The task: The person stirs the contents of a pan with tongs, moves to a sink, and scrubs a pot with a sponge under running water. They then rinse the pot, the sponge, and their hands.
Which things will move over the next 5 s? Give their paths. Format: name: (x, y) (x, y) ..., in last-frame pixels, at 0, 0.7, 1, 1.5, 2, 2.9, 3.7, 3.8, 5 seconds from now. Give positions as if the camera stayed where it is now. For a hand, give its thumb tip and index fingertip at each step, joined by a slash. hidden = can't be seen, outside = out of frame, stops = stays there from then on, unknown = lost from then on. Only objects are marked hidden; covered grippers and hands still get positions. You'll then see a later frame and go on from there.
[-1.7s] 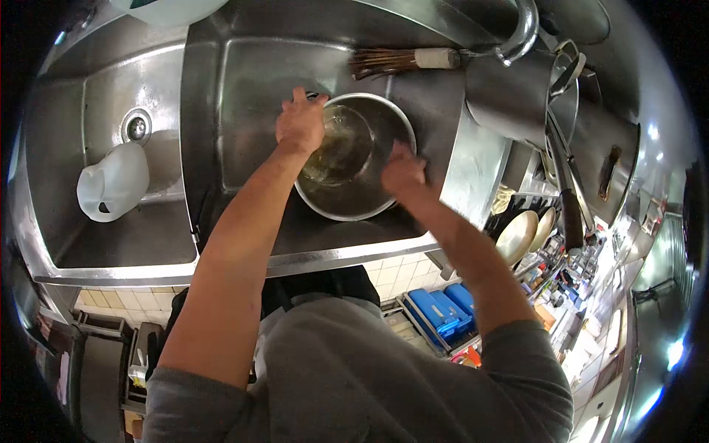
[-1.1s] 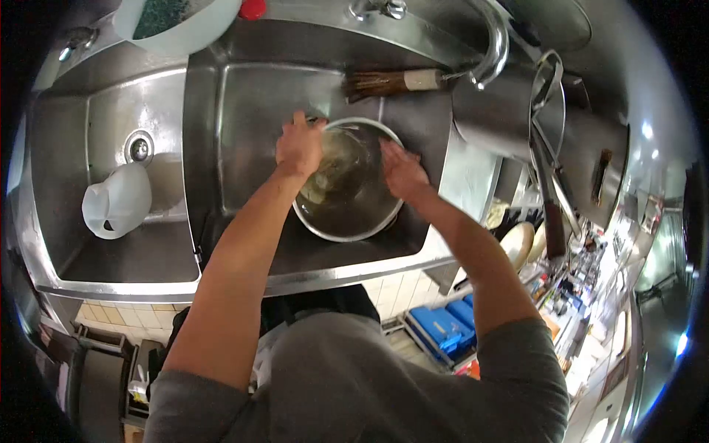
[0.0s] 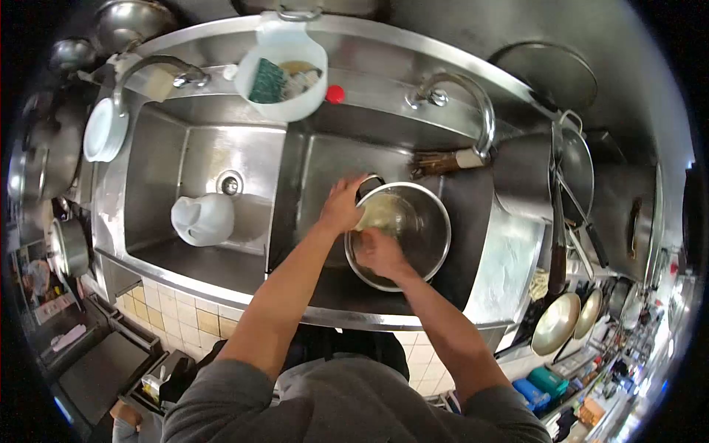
steel pot with black handles: (399, 235) (371, 238) (375, 239) (372, 240) (372, 240) (372, 240) (372, 240) (372, 240) (383, 227)
brown scouring sponge: (297, 69) (310, 86) (320, 98) (348, 235) (127, 74) (132, 73) (397, 284) (412, 278) hidden
left hand: (358, 202)/(364, 172) (326, 214)/(327, 204) (338, 215)/(336, 198) (95, 90)/(105, 92) (117, 50)/(121, 54) (121, 51)/(125, 53) (155, 159)/(150, 151) (211, 207)/(211, 197) (476, 284)/(467, 256)
right hand: (362, 243)/(365, 232) (292, 78)/(292, 71) (301, 74)/(316, 60) (348, 216)/(355, 202) (121, 62)/(129, 54) (126, 59)/(130, 54) (413, 276)/(419, 270) (428, 272)/(434, 266) (354, 241)/(343, 239)

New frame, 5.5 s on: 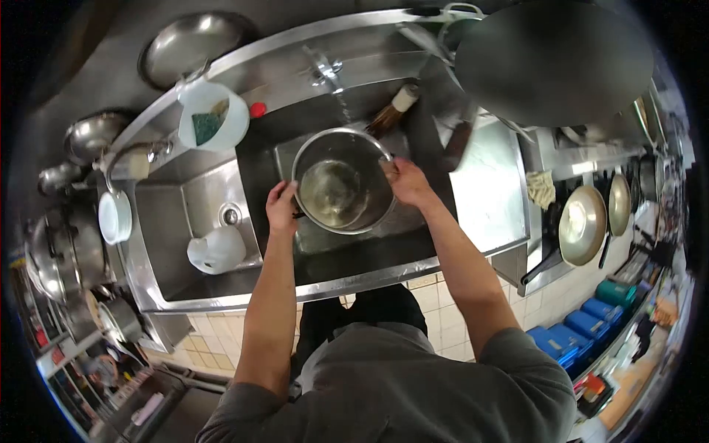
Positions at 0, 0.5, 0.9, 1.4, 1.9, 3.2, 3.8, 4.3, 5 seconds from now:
steel pot with black handles: (343, 182) (344, 189) (345, 190) (347, 190) (348, 183) (347, 180) (353, 181) (381, 198) (381, 198)
brown scouring sponge: (389, 169) (347, 179) (322, 185) (346, 224) (342, 231) (205, 123) stops
left hand: (294, 182)/(291, 179) (298, 189)/(291, 183) (299, 189)/(293, 184) (302, 188)/(295, 182) (305, 186)/(297, 180) (298, 192)/(285, 183) (307, 176)/(313, 172) (343, 120)/(353, 118) (328, 151)/(323, 146)
right hand: (391, 169)/(389, 166) (353, 215)/(350, 208) (312, 185)/(313, 183) (337, 219)/(340, 214) (340, 236)/(329, 237) (332, 53)/(332, 61) (341, 120)/(336, 120) (356, 113)/(348, 113) (364, 139)/(363, 147)

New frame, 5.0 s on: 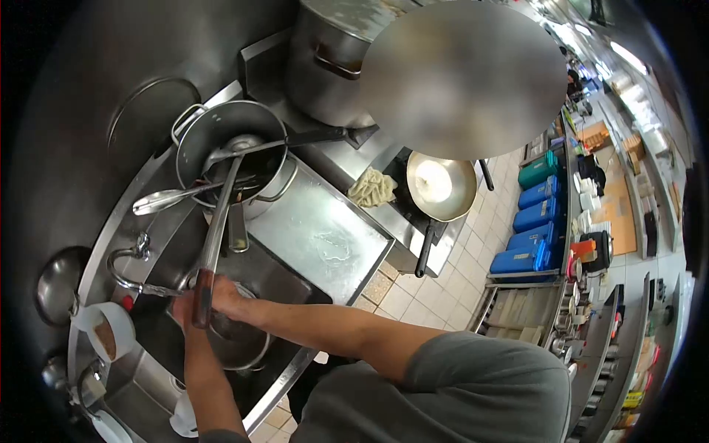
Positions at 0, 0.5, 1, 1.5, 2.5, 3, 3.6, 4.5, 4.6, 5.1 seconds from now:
steel pot with black handles: (230, 330) (219, 325) (237, 324) (234, 333) (245, 307) (219, 326) (216, 314) (208, 296) (208, 297) (227, 304)
left hand: (198, 292)/(193, 290) (187, 313)/(172, 314) (215, 331)/(204, 324) (185, 268)/(195, 266) (207, 317)/(190, 324) (196, 316)/(190, 320) (234, 307)/(216, 302) (196, 290)/(199, 286) (193, 277)/(195, 274) (199, 311)/(186, 309)
right hand: (194, 287)/(202, 289) (205, 284)/(202, 287) (206, 279)/(202, 283) (191, 268)/(182, 275) (203, 284)/(201, 283) (179, 288)/(175, 288) (165, 314)/(164, 313) (219, 309)/(207, 285) (230, 307)/(215, 284) (216, 278)/(223, 278)

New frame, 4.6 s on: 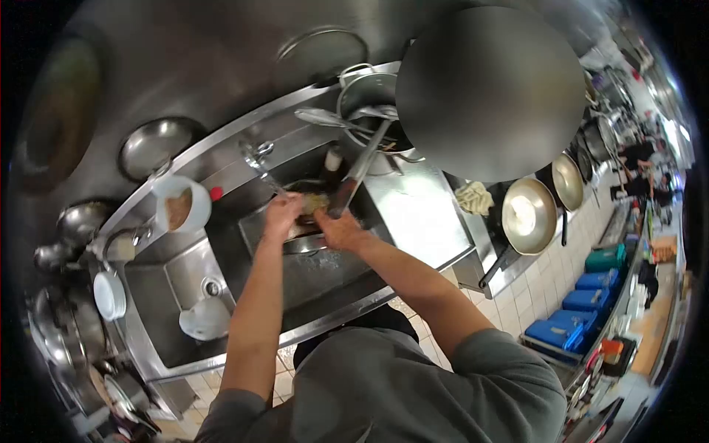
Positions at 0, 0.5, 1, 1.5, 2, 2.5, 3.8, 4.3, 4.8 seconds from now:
steel pot with black handles: (306, 218) (318, 232) (309, 265) (309, 233) (312, 253) (304, 267) (304, 254) stops
brown scouring sponge: (178, 207) (178, 207) (178, 207) (178, 207) (178, 207) (171, 211) (181, 201) (326, 213) (260, 237)
left hand: (301, 196)/(303, 196) (282, 230)/(269, 223) (269, 263)/(267, 258) (282, 236)/(277, 228) (277, 265)/(268, 267) (274, 268)/(255, 267) (270, 267)/(251, 259) stops
right hand: (320, 235)/(317, 211) (331, 202)/(337, 204) (353, 210)/(352, 214) (343, 226)/(343, 229) (346, 220)/(353, 228) (166, 236)/(168, 223) (174, 203)/(160, 188) (321, 217)/(316, 209) (262, 245)/(260, 241)

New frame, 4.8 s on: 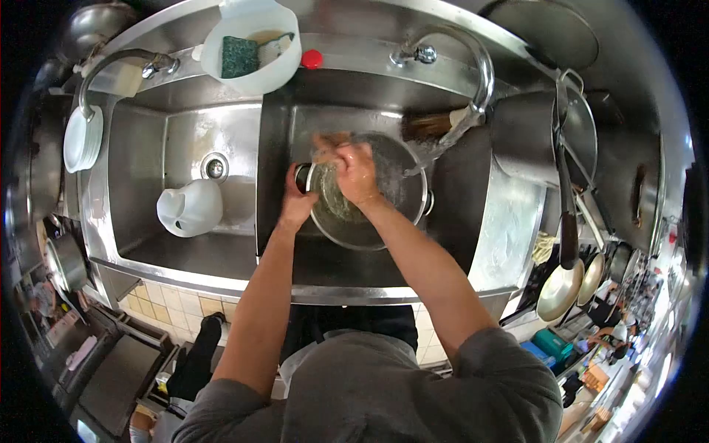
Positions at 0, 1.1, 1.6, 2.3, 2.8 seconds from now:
steel pot with black handles: (367, 193) (379, 185) (373, 185) (369, 191) (362, 186)
brown scouring sponge: (331, 147) (340, 140) (408, 143) (334, 155) outside
left hand: (314, 188)/(298, 162) (302, 182)/(314, 183) (300, 170)/(310, 176) (294, 175)/(304, 179) (316, 194)/(296, 174)
right hand: (333, 160)/(332, 154) (334, 140)/(332, 145) (408, 164)/(399, 150) (329, 151)/(331, 162) outside

